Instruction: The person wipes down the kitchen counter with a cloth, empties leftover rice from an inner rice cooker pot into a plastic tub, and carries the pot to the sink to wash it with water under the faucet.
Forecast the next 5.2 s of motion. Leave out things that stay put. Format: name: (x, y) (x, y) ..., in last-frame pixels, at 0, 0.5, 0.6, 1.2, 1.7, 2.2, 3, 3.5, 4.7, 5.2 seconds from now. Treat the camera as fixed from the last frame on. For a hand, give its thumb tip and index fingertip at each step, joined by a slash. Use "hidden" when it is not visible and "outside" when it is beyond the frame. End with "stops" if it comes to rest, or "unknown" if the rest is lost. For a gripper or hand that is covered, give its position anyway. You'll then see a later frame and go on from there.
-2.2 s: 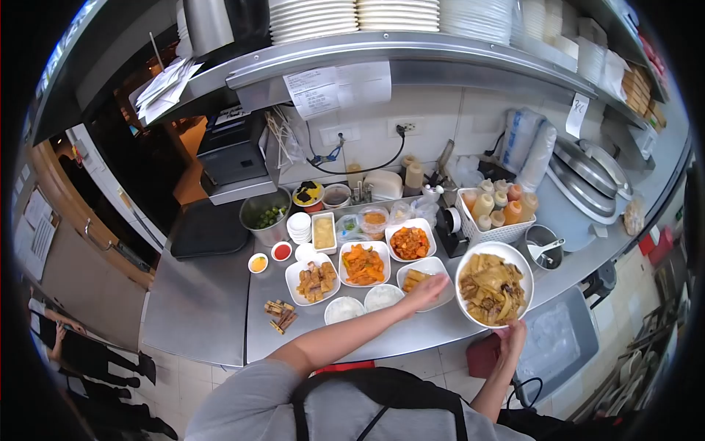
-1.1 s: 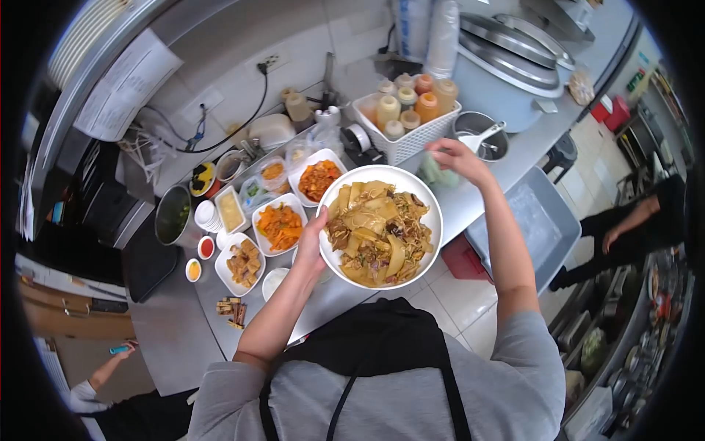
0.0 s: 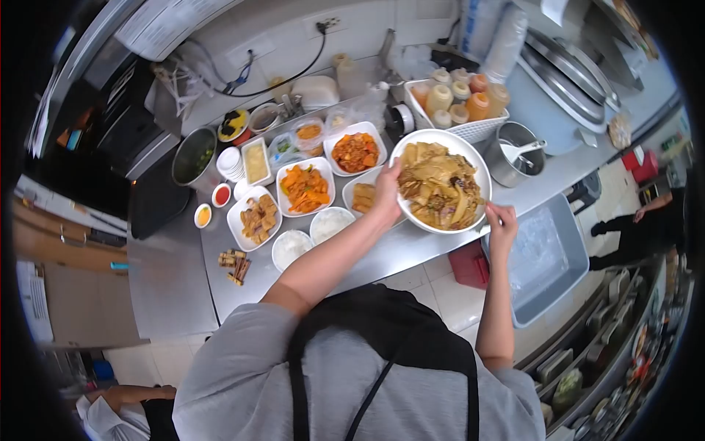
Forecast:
large white bowl of stir-fried noodles: (441, 182) (328, 191) (284, 209) (203, 266) (210, 241) (230, 202) (275, 184) (192, 241) (146, 280) (146, 280)
pinch of chopped green onion: hidden hidden hidden hidden hidden (244, 146) (277, 175) (186, 231) (140, 276) (140, 276)
square white dish of red stir-fry: (355, 151) (355, 151) (355, 151) (355, 151) (355, 151) (355, 151) (355, 151) (355, 151) (322, 172) (176, 237)
left hand: (398, 160)/(406, 158) (284, 187)/(301, 180) (243, 213)/(259, 203) (179, 291)/(189, 277) (185, 260)/(198, 249) (206, 216)/(219, 206) (241, 193)/(256, 184) (176, 265)/(183, 251) (253, 182)/(274, 175) (158, 267)/(160, 254)
right hand: (486, 210)/(488, 204) (468, 160)/(469, 152) (406, 139)/(408, 128) (281, 151)/(282, 151) (286, 155)/(285, 155) (260, 140)/(260, 137) (271, 153)/(269, 150) (313, 123)/(312, 111) (351, 158)/(346, 156) (248, 196)/(248, 188)

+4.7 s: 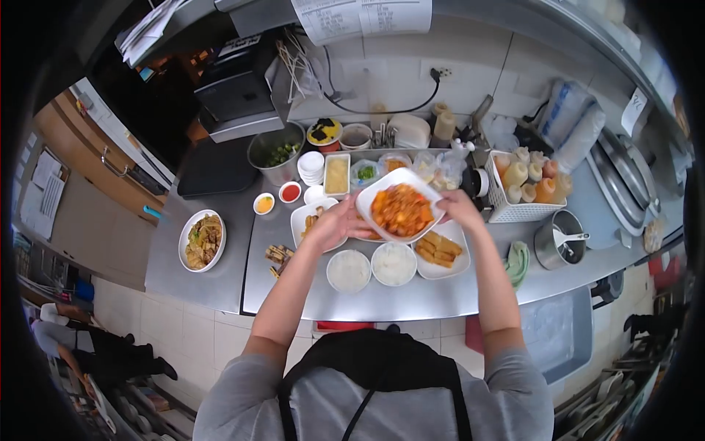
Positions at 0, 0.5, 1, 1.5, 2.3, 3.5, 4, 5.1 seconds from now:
square white dish of red stir-fry: (401, 207) (231, 213) (174, 223) (183, 211) stops
small white bowl of rice: (349, 271) (349, 271) (349, 271) (349, 271) (291, 265) (176, 244) stops
small white bowl of rice: (393, 263) (393, 263) (393, 263) (393, 263) (372, 274) (186, 258) (191, 254) (191, 254)
left hand: (350, 195)/(366, 196) (205, 233)/(211, 221) (167, 231)/(168, 227) (225, 226)/(211, 210) (284, 288)/(269, 239) (162, 234)/(155, 234) (220, 306)/(218, 293) (209, 351)/(206, 345)
right hand: (437, 205)/(431, 202) (340, 206)/(339, 199) (457, 276)/(459, 274) (395, 288)/(415, 260) (357, 301)/(365, 251) (181, 269)/(169, 245) (305, 342)/(309, 343) (435, 308)/(433, 303)

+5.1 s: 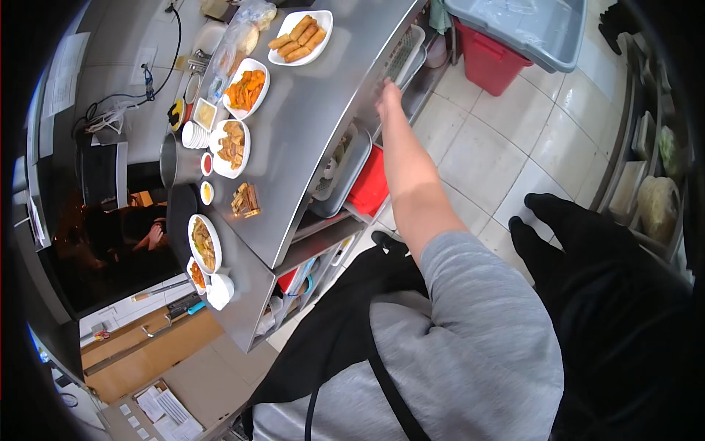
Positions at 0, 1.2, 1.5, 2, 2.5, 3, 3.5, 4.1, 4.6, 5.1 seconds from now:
wooden clothespin: hidden (329, 49) (194, 281) hidden hidden hidden hidden hidden hidden hidden
left hand: (304, 334)/(301, 333) (319, 329)/(318, 328) (308, 327)/(309, 327) (329, 350)/(330, 349) (175, 278)/(175, 272) (59, 87)/(59, 86) unknown
right hand: (386, 77)/(381, 77) (342, 53)/(344, 50) (195, 277)/(193, 275) (199, 285)/(202, 282) (151, 213)/(149, 215) unknown

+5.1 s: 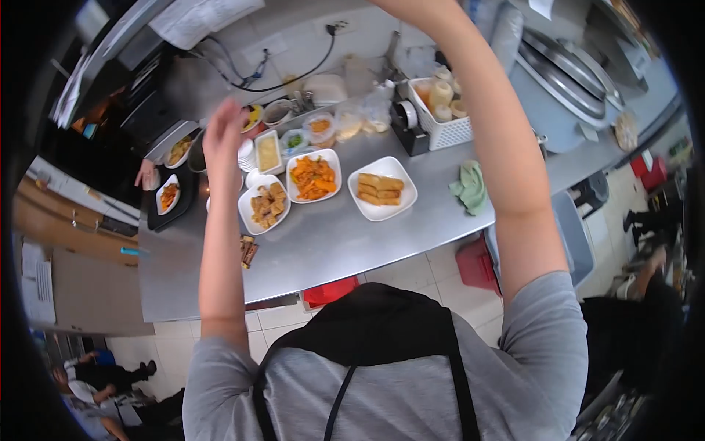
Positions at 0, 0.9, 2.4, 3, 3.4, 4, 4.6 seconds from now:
green cloth: (469, 187) (427, 232) (307, 252) (392, 223) stops
bunch of wooden clothespins: (248, 250) (248, 250) (239, 250) (237, 250) (231, 264) (289, 338) (289, 341)
wooden clothespin: hidden hidden (256, 284) (259, 286) (299, 303) (446, 258) (448, 251)
left hand: (240, 116)/(235, 102) (352, 203)/(355, 201) (236, 251)/(232, 248) (237, 249)/(235, 248) (216, 252)/(227, 253) (287, 318)/(303, 327) (284, 318)/(301, 326)
right hand: outside (434, 232)/(430, 212) (296, 252)/(293, 231) (260, 292)/(259, 278) (302, 311)/(300, 305) (452, 262)/(451, 261) (452, 259)/(453, 256)

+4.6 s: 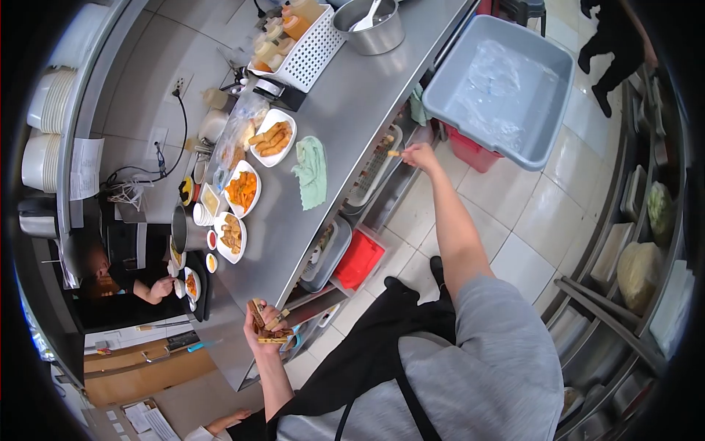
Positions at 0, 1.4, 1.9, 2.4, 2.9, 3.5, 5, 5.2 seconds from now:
bunch of wooden clothespins: (270, 324) (309, 326) (312, 327) (316, 326) (313, 329) (313, 331) (286, 342) (287, 341)
left hand: (248, 305)/(261, 305) (298, 304)/(310, 306) (303, 307)/(316, 306) (310, 307)/(327, 309) (308, 311)/(332, 309) (308, 315)/(321, 320) (288, 327)/(297, 330) (289, 325)/(297, 330)
right hand: (403, 157)/(404, 154) (365, 235)/(362, 239) (367, 194)/(365, 186) (377, 164)/(377, 156) (381, 142)/(379, 142) (394, 154)/(393, 155) (343, 243)/(346, 225) (338, 238)/(339, 217)

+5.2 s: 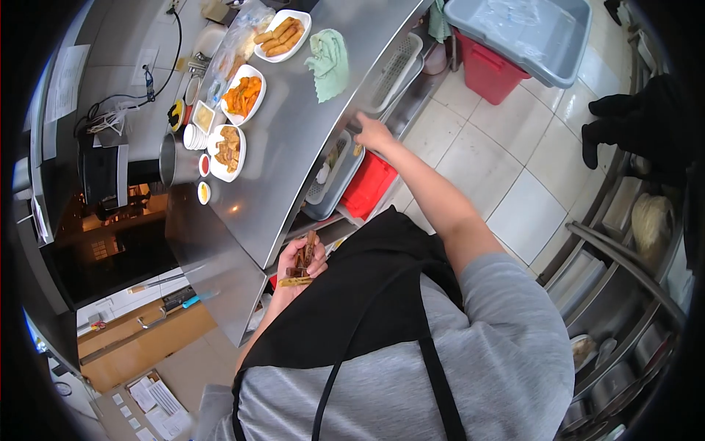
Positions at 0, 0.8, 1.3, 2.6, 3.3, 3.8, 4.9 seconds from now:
bunch of wooden clothespins: (301, 261) (309, 263) (311, 261) (335, 221) (349, 203) (371, 236) (231, 249)
wooden clothespin: (358, 149) (362, 123) hidden hidden hidden hidden hidden
wooden clothespin: hidden hidden hidden hidden hidden (381, 123) (309, 223)
left hand: (303, 239)/(315, 243) (311, 243)/(325, 243) (308, 238)/(328, 234) (332, 198)/(348, 202) (366, 190)/(373, 188) (372, 208)/(383, 213) (217, 226)/(235, 238)
right hand: (357, 139)/(358, 117) (372, 125)/(370, 123) (359, 151)/(357, 150) (447, 18)/(446, 12) (404, 80)/(399, 77) (378, 114)/(377, 119) (320, 224)/(317, 218)

